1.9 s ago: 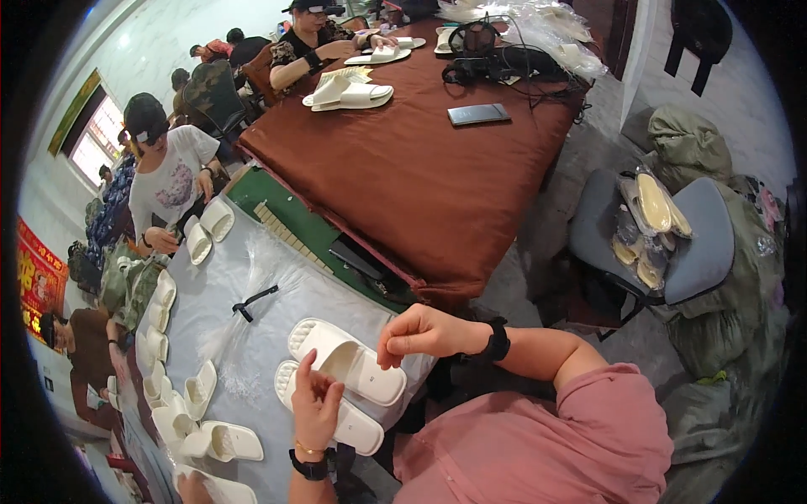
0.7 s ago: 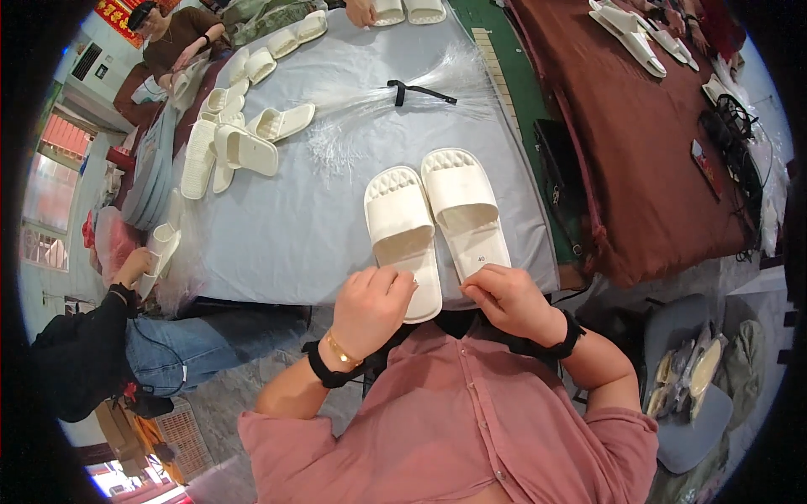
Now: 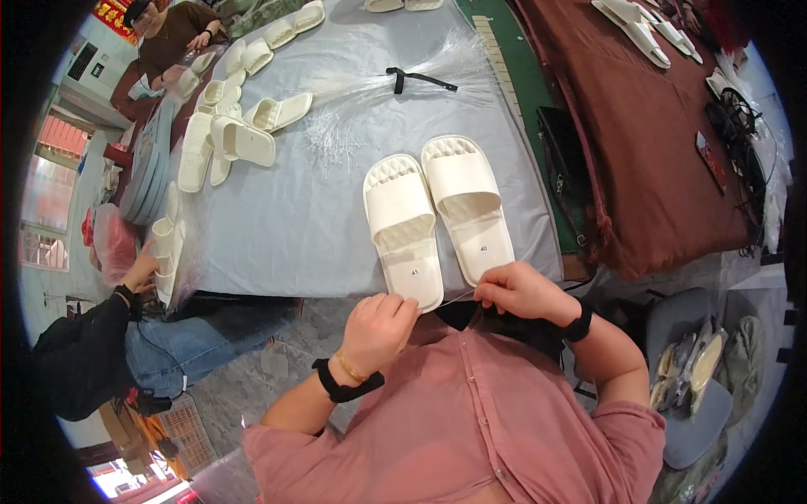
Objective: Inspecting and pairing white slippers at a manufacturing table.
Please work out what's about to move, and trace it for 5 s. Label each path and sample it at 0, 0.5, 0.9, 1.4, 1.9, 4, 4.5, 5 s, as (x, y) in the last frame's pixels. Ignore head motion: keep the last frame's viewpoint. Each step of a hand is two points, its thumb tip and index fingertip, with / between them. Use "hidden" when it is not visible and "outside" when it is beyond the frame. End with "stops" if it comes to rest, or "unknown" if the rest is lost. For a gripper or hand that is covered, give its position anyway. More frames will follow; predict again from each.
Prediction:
left hand: (418, 314)/(410, 311) (413, 247)/(413, 228) (365, 235)/(360, 218) (370, 238)/(354, 211) (365, 235)/(342, 208) (351, 169)/(350, 187) (356, 174)/(351, 188) (362, 168)/(358, 170)
right hand: (481, 291)/(481, 298) (479, 224)/(466, 205) (526, 250)/(518, 231) (554, 347)/(551, 344) (545, 347)/(534, 348) (491, 159)/(492, 156) (473, 143)/(470, 144) (455, 121)/(457, 125)

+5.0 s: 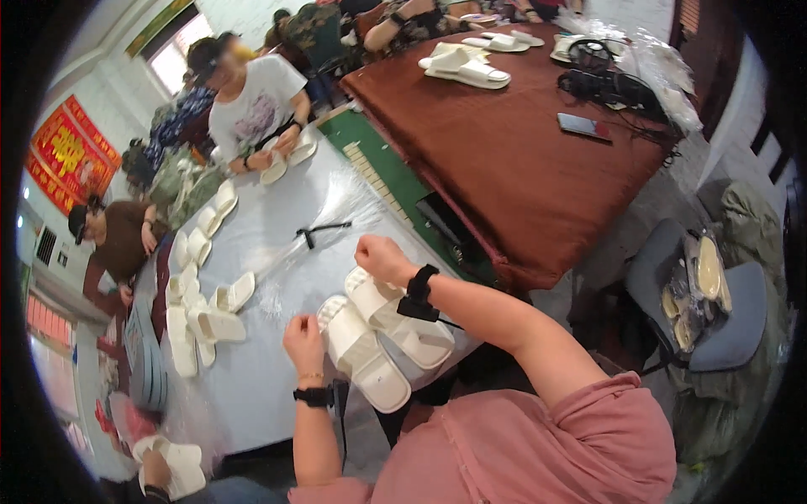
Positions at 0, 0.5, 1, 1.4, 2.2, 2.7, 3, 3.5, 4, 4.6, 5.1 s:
white slipper: (361, 353) (365, 349) (367, 352) (370, 349) (373, 354) (355, 377) (254, 388) (210, 379) stops
white slipper: (397, 319) (398, 323) (401, 327) (404, 329) (406, 326) (375, 335) (269, 361) (228, 367) stops
clear plastic tie: hidden (343, 287) (345, 289) (346, 290) (348, 295) (307, 328) (201, 349) hidden hidden hidden hidden
left hand: (310, 317)/(308, 319) (335, 291)/(337, 291) (344, 293)/(346, 295) (341, 294)/(343, 298) (346, 298)/(349, 300) (303, 322)/(305, 324) (191, 344)/(196, 347) (253, 340)/(241, 326) (361, 372)/(342, 358) (372, 378)/(350, 366) (376, 371)/(353, 358)
right hand: (358, 251)/(362, 253) (350, 272)/(350, 275) (349, 285)/(350, 285) (348, 287)/(349, 286) (351, 294)/(352, 291) (360, 255)/(355, 264) (371, 257)/(371, 267) (439, 189)/(438, 187) (524, 89)/(529, 81) (511, 71)/(512, 80) (493, 82)/(501, 82)

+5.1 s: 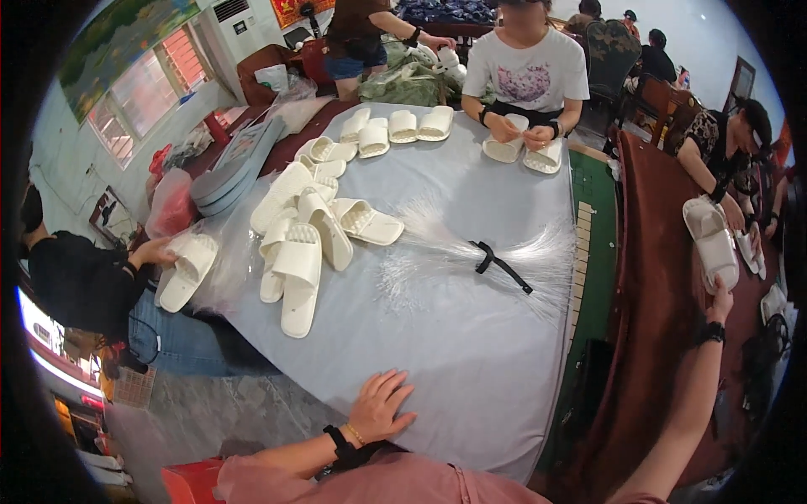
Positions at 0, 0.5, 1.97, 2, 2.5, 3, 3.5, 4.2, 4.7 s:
white slipper: (706, 227) (505, 327) (410, 388) (409, 385) (417, 422) (416, 419) (428, 377) (417, 381) (417, 381)
white slipper: (718, 255) (584, 342) (540, 378) (542, 374) (486, 395) (467, 396) (467, 418) (471, 408) (470, 410)
clear plastic tie: hidden hidden hidden hidden hidden hidden hidden (401, 298) (308, 269)
left hand: (413, 415)/(409, 388) (401, 394)/(401, 365) (349, 397)/(362, 394) (348, 398)/(361, 396) (400, 438)/(406, 429) (439, 399)/(450, 399) (455, 407)/(449, 393) (409, 310)/(401, 307) (296, 266)/(300, 281)
right hand: (718, 277)/(720, 280) (635, 346)/(619, 330) (591, 392)/(579, 389) (597, 393)/(587, 388) (518, 438)/(526, 425) (497, 431)/(511, 410) (480, 430)/(506, 400) (494, 417)/(515, 392) (520, 414)/(531, 395)

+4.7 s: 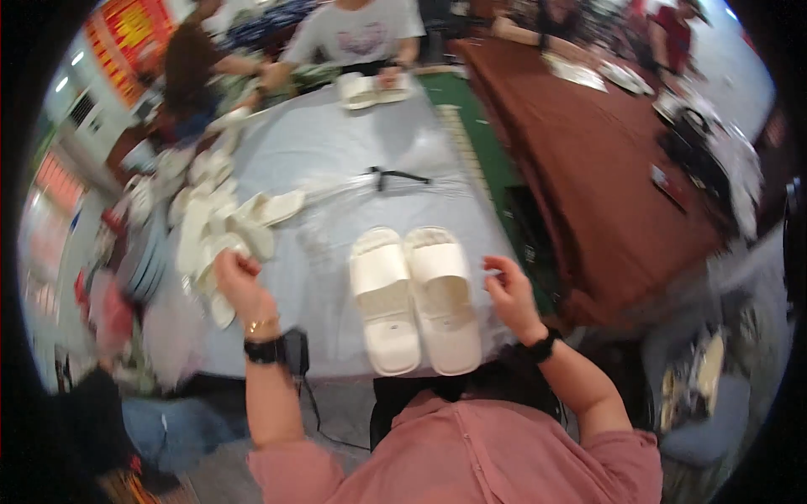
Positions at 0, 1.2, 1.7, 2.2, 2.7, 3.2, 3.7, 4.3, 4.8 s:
white slipper: (385, 300) (385, 300) (385, 300) (385, 300) (385, 300) (385, 300) (385, 300) (395, 314) (397, 317)
clear plastic tie: (240, 252) (563, 271) (463, 352) (405, 327) (426, 349) (434, 391) (401, 293) hidden hidden
left hand: (229, 255)/(238, 266) (372, 286)/(382, 289) (418, 340)/(430, 328) (363, 327)/(381, 327) (388, 347)/(406, 353) (407, 381)/(407, 399) (354, 288)/(357, 301) (375, 300)/(363, 287) (358, 272)/(350, 287)
right hand: (489, 279)/(486, 257) (547, 299)/(529, 313) (490, 347)/(483, 365) (519, 293)/(522, 262) (450, 353)/(449, 348) (453, 385)/(459, 383) (452, 308)/(445, 290) (469, 298)/(467, 274) (480, 260)/(480, 248)

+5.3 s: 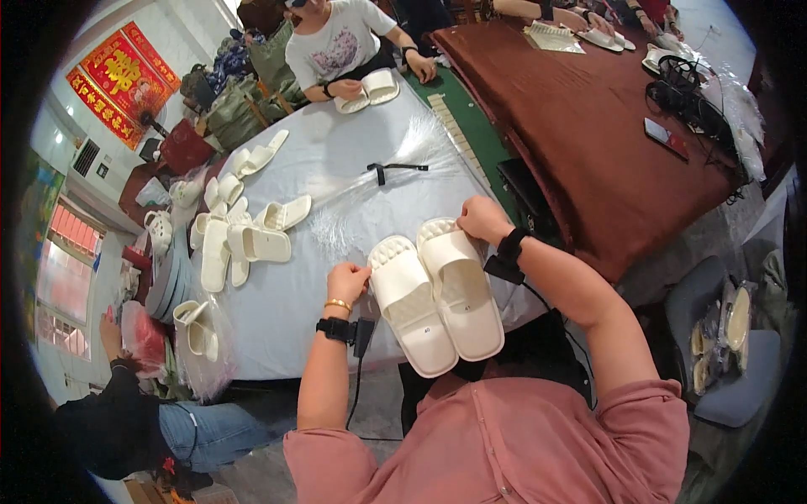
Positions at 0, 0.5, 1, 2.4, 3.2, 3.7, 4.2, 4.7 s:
white slipper: (411, 304) (417, 308) (423, 315) (421, 321) (422, 314) (394, 336) (258, 324) (246, 321)
white slipper: (460, 287) (460, 292) (464, 300) (464, 309) (467, 301) (428, 296) (279, 299) (274, 308)
clear plastic tie: hidden (412, 224) (416, 234) (410, 244) (414, 239) (351, 267) hidden hidden
left hand: (369, 268)/(364, 278) (384, 231)/(387, 234) (410, 245)/(412, 240) (406, 252)/(399, 235) (413, 246)/(411, 237) (342, 263)/(345, 261) (218, 236)/(217, 232) (412, 256)/(414, 253)
right hand: (463, 220)/(468, 222) (432, 214)/(428, 212) (423, 234)/(420, 233) (417, 243)/(417, 242) (424, 237)/(421, 235) (464, 215)/(459, 216) (461, 223)/(455, 224) (464, 215)/(457, 217)

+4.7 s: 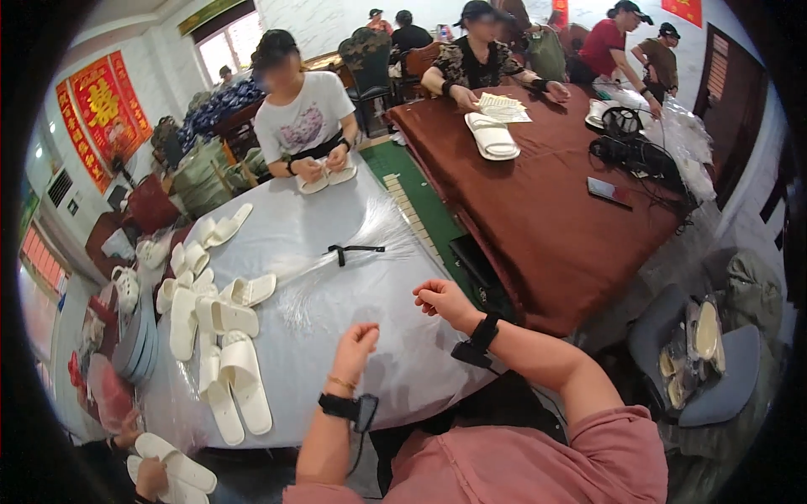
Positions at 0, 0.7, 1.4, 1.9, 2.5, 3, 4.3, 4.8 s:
white slipper: (496, 142) (495, 144) (495, 189) (450, 350) (399, 393) (392, 369) (372, 374) (367, 377)
white slipper: (485, 127) (484, 125) (481, 162) (439, 296) (442, 307) (420, 328) (413, 333) (413, 333)
left hand: (374, 332)/(376, 328) (399, 360)/(394, 353) (403, 358)/(399, 353) (438, 362)/(434, 343) (375, 412)/(370, 376) (373, 324)/(347, 296) (355, 353)/(349, 330) (342, 327)/(340, 316)
right hand: (420, 292)/(414, 294) (505, 162)/(511, 158) (514, 211)/(509, 198) (500, 341)/(500, 315) (466, 310)/(466, 274) (448, 313)/(431, 288) (479, 362)/(475, 353) (524, 431)/(524, 417)

